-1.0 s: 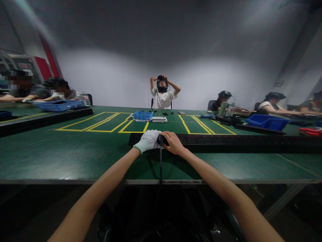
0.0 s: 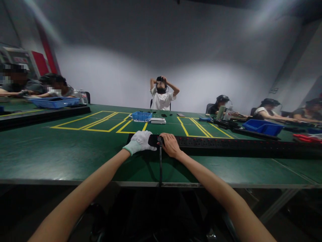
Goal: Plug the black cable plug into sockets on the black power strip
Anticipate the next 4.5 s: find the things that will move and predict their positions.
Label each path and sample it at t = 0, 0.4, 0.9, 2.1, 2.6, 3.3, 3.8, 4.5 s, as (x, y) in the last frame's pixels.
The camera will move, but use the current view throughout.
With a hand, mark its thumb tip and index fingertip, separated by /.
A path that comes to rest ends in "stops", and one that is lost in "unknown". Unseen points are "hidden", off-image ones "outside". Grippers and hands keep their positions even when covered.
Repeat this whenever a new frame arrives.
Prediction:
black plug with cable: (160, 141) (161, 141) (160, 134) (152, 142) stops
right hand: (159, 143)/(160, 136) (159, 142)/(159, 136) (156, 134)/(155, 131) (153, 145)/(151, 136) stops

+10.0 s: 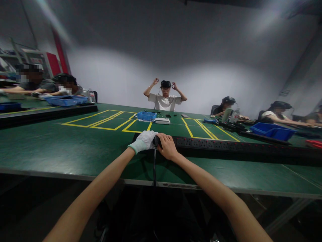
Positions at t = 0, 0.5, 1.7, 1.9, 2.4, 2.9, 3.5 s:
black plug with cable: (156, 142) (156, 141) (190, 140) (175, 140) (153, 136) (202, 135) (195, 128)
long black power strip: (226, 149) (226, 149) (213, 147) (198, 146) (184, 143) (180, 141) (179, 133)
left hand: (157, 145)/(157, 135) (158, 145)/(156, 135) (151, 146)/(145, 139) (134, 146)/(130, 137) (111, 139)/(110, 134) (142, 141)/(138, 133) (152, 130)/(147, 126)
right hand: (158, 145)/(156, 135) (159, 142)/(156, 135) (187, 137)/(190, 137) (173, 138)/(176, 136) (150, 135)/(152, 129) (199, 130)/(200, 127) (193, 125)/(195, 123)

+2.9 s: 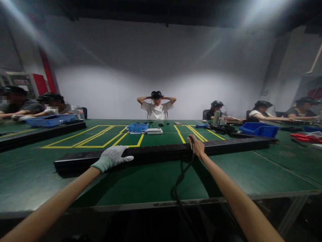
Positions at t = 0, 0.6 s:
black plug with cable: (192, 142) (186, 135)
long black power strip: (170, 152) (170, 142)
left hand: (130, 157)/(127, 148) (142, 143)/(137, 139)
right hand: (189, 138)/(190, 135) (183, 132)/(185, 131)

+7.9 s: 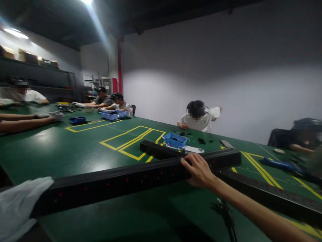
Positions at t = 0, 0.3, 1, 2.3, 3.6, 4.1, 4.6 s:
black plug with cable: (221, 204) (221, 204) (221, 204) (245, 227) hidden outside outside
long black power strip: (143, 178) (191, 185) (201, 181) (189, 176) (184, 173) (187, 175) (188, 182)
right hand: (187, 173)/(179, 159) (269, 222)/(253, 195) (262, 220)/(252, 193) outside/(241, 225) unknown

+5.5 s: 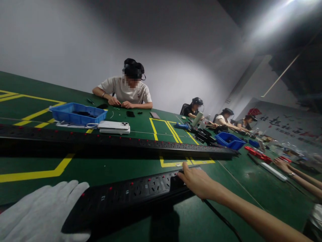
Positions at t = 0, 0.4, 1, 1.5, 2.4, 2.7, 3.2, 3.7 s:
black plug with cable: (181, 176) (168, 174) (149, 167) (151, 165) stops
long black power strip: hidden hidden hidden (51, 183) (58, 180) (63, 180) stops
right hand: (179, 172)/(182, 170) (166, 167)/(169, 163) (146, 182)/(142, 159) (144, 163)/(145, 161) (149, 168)/(149, 155) stops

